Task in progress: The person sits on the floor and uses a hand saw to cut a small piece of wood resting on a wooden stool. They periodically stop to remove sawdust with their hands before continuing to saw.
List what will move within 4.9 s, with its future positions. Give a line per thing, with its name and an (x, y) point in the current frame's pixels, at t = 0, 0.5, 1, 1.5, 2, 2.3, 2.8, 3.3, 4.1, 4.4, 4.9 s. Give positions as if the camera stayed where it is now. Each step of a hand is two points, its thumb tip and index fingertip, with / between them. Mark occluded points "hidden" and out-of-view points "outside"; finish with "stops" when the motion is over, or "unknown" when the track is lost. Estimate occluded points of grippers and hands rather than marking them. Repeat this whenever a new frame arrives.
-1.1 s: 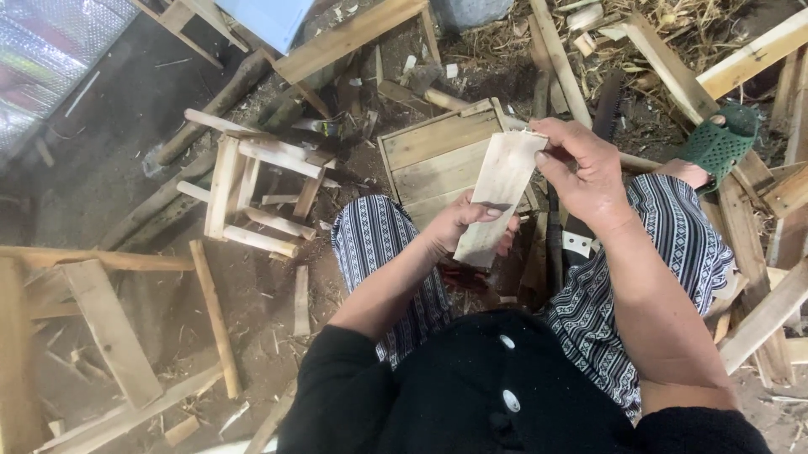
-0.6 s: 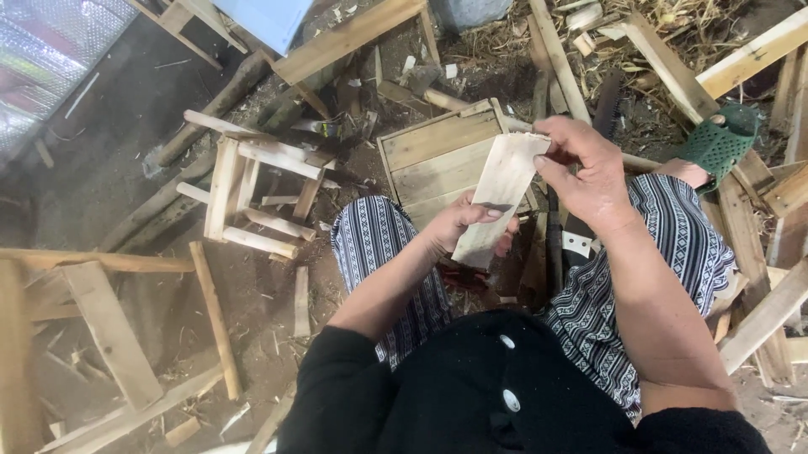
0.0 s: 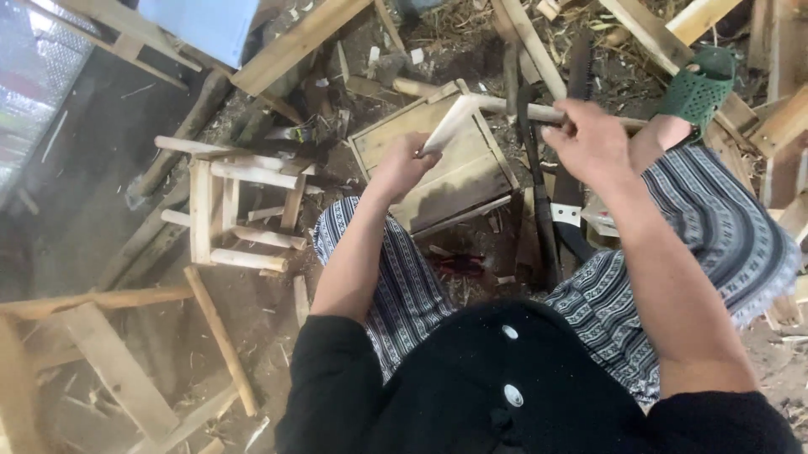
short pale wooden plank: (441, 135) (455, 134) (447, 140) (448, 128) (449, 126) (446, 127) (449, 126) (451, 123) (453, 126) (438, 121) (409, 141)
dark hooked machete: (538, 187) (538, 187) (543, 166) (577, 102) (512, 119) (507, 120) (510, 117) (523, 119) (518, 111) (533, 119) (536, 130)
left hand: (438, 158)/(439, 148) (448, 150)/(451, 140) (444, 149)/(446, 130) (445, 139)/(445, 118) (441, 135)/(443, 116) (444, 137)/(442, 118) (444, 139)/(445, 126) (449, 137)/(448, 121) (447, 140)/(448, 129) (445, 125)/(441, 113) (401, 128)/(414, 125)
right hand: (549, 133)/(557, 110) (556, 236)/(569, 211) (556, 230)/(562, 216) (561, 177)/(574, 156) (533, 181)/(540, 149) (529, 182)/(534, 152) (533, 187)/(538, 155) (542, 183)/(546, 151) (536, 175)/(539, 150) (538, 171)/(549, 147) (538, 198)/(560, 176)

